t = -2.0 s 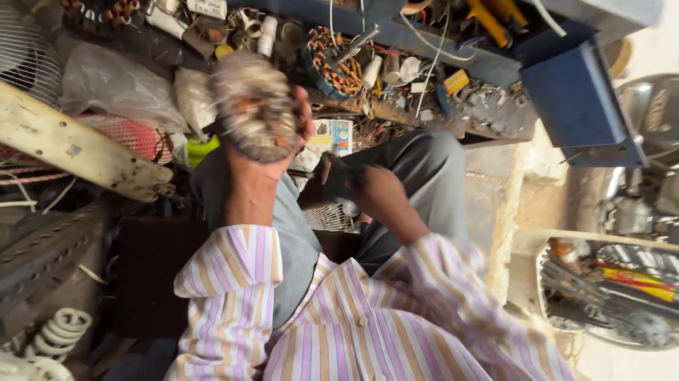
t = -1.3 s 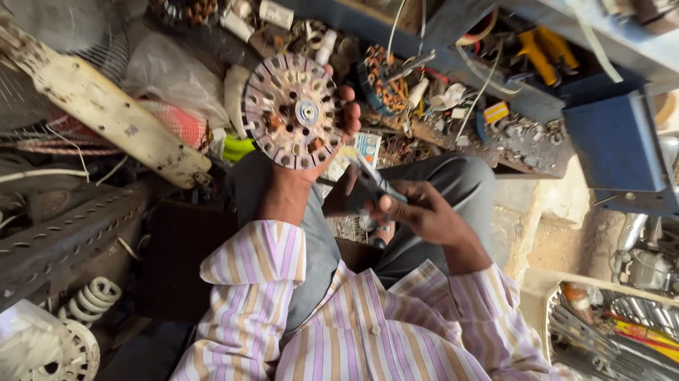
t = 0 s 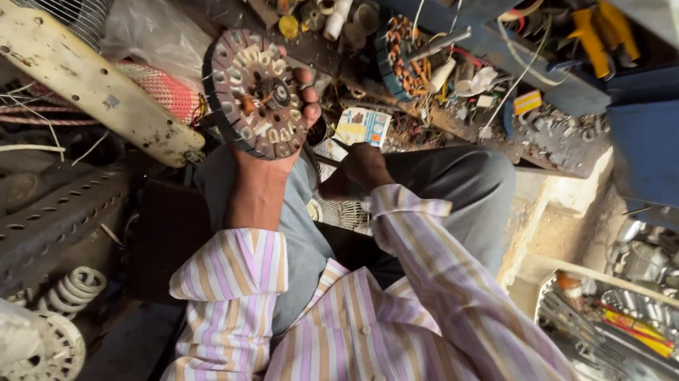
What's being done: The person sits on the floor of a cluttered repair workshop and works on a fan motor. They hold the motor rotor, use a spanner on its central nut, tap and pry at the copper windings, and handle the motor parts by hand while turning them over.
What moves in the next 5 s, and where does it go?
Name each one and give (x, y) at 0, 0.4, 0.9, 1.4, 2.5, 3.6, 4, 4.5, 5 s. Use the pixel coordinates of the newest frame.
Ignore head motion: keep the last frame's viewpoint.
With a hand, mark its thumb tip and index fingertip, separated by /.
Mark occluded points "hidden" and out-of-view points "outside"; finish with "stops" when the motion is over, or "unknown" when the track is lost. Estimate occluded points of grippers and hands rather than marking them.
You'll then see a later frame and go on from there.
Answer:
round slotted fan motor core with shaft: (256, 95) (277, 73) (313, 56) (307, 37) (400, 75) (400, 114) (340, 77) (343, 64) (342, 68)
dark-handled pointed hand tool: (344, 147) (407, 163) (536, 30) hidden hidden hidden hidden hidden hidden
yellow-handled metal snips: (603, 37) (603, 37) (603, 37) outside (488, 233) (486, 236) (566, 89) (578, 17) outside
left hand: (239, 68)/(279, 52) (260, 48)/(306, 32) (292, 22)/(345, 21) (293, 8)/(338, 5) (401, 38)/(383, 20) (417, 91)/(402, 55) (325, 35)/(331, 19) (327, 23)/(334, 10) (323, 29)/(329, 11)
right hand: (348, 159)/(354, 161) (400, 173)/(414, 187) (515, 63)/(532, 57) outside (470, 275)/(452, 253) (464, 266)/(456, 246) (511, 115)/(508, 129) outside outside

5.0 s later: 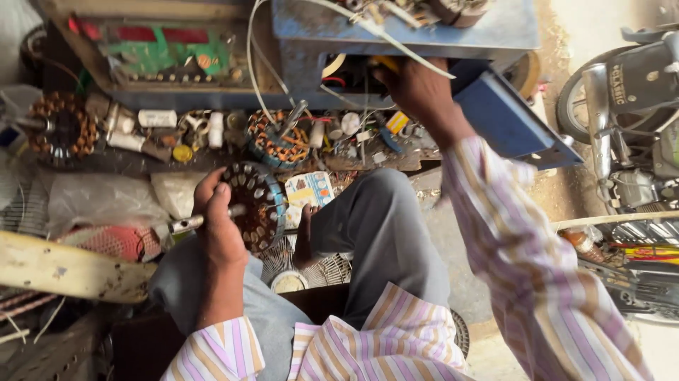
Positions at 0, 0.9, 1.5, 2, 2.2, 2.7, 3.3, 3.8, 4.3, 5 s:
round slotted fan motor core with shaft: (251, 207) (259, 209) (263, 217) (314, 251) (222, 257) (320, 251) (284, 266) (305, 268) (298, 220) (313, 222)
yellow-handled metal snips: (384, 65) (413, 93) (413, 93) (413, 93) (413, 93) (413, 93) (413, 93) (413, 93) (413, 93) hidden
blue-handled steel pliers: (389, 138) (413, 144) (455, 196) (396, 212) (386, 207) (423, 177) (374, 235) (371, 256) (370, 257) (360, 254)
left hand: (221, 190)/(224, 169) (235, 190)/(232, 170) (246, 193)/(267, 172) (299, 220)/(336, 204) (232, 221)/(269, 194) (302, 216)/(353, 212) (273, 237)/(321, 219) (300, 234)/(348, 231) (297, 201)/(278, 182) (314, 204)/(292, 183)
right hand: (377, 75)/(378, 59) (411, 148)/(412, 142) (465, 210)/(461, 207) (400, 224)/(398, 215) (400, 223)/(399, 211) (427, 189)/(413, 183) (375, 225)/(372, 206) (380, 265)/(349, 260) (374, 274)/(359, 267) (368, 275)/(362, 274)

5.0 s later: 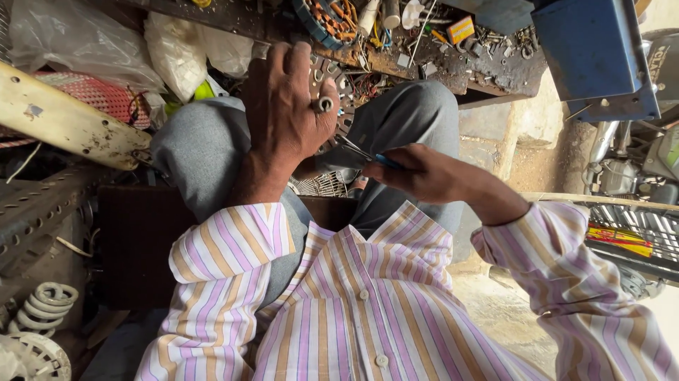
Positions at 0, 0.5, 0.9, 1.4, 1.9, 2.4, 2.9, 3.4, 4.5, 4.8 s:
round slotted fan motor core with shaft: (324, 106) (342, 113) (347, 111) (338, 102) (337, 103) (333, 105) (332, 101) (334, 104) (340, 108) (332, 95)
blue-handled steel pliers: (369, 155) (400, 63) (403, 60) (448, 89) (379, 154) (362, 142) (372, 129) (376, 139) (373, 142) (393, 152)
left hand: (329, 82)/(307, 49) (320, 75)/(337, 60) (325, 81)/(340, 57) (335, 74)/(323, 44) (337, 82)/(322, 49) (336, 78)/(321, 57) (327, 82)/(315, 56) (329, 79)/(318, 46) (337, 82)/(325, 42) (327, 74)/(313, 39)
right hand: (375, 177)/(366, 177) (388, 68)/(363, 72) (382, 72)/(362, 64) (425, 110)/(419, 92) (382, 172)/(373, 174) (367, 138)/(361, 159) (365, 146)/(371, 154) (362, 147)/(373, 138) (371, 157)/(365, 163) (407, 174)/(383, 176)

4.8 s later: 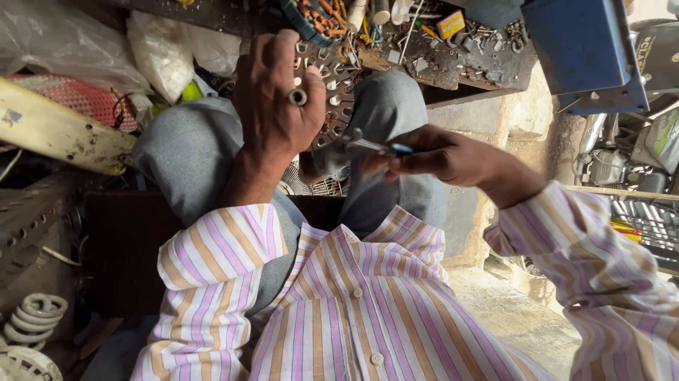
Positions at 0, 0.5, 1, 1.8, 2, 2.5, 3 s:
round slotted fan motor core with shaft: (316, 93) (314, 97) (321, 104) (238, 68) (260, 77) (255, 72) (238, 64)
blue-handled steel pliers: (380, 147) (474, 135) (353, 143) (459, 55) (431, 16) (414, 24) (399, 10)
left hand: (310, 71)/(294, 37) (307, 74)/(294, 38) (319, 85)/(302, 44) (235, 61)/(250, 34) (228, 62)/(259, 61) (229, 52)/(261, 58) (199, 23)/(262, 26)
right hand: (396, 169)/(372, 172) (472, 170)/(467, 190) (360, 159)/(353, 171) (443, 55)/(432, 70) (423, 6)/(429, 29) (393, 39)/(412, 17) outside

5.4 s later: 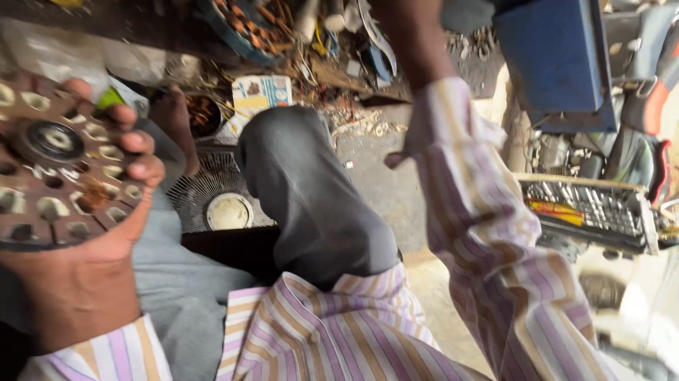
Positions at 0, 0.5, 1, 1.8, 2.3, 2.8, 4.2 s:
round slotted fan motor core with shaft: (55, 161) (80, 151) (76, 178) (98, 194) (79, 191) (80, 211) outside
left hand: outside/(80, 122) (22, 137)/(94, 118) (32, 154)/(92, 128) (76, 167)/(105, 126) (61, 170)/(100, 128) (61, 191)/(88, 162) outside/(5, 110)

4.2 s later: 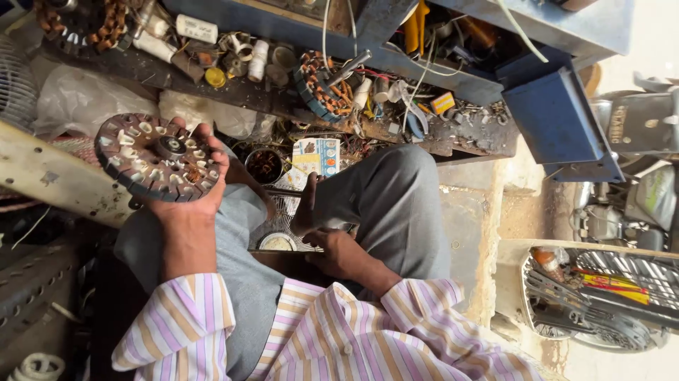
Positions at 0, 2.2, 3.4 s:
round slotted fan motor core with shaft: (158, 157) (186, 135) (186, 159)
left hand: (125, 145)/(176, 123) (161, 116)/(197, 110) (175, 132)/(187, 127)

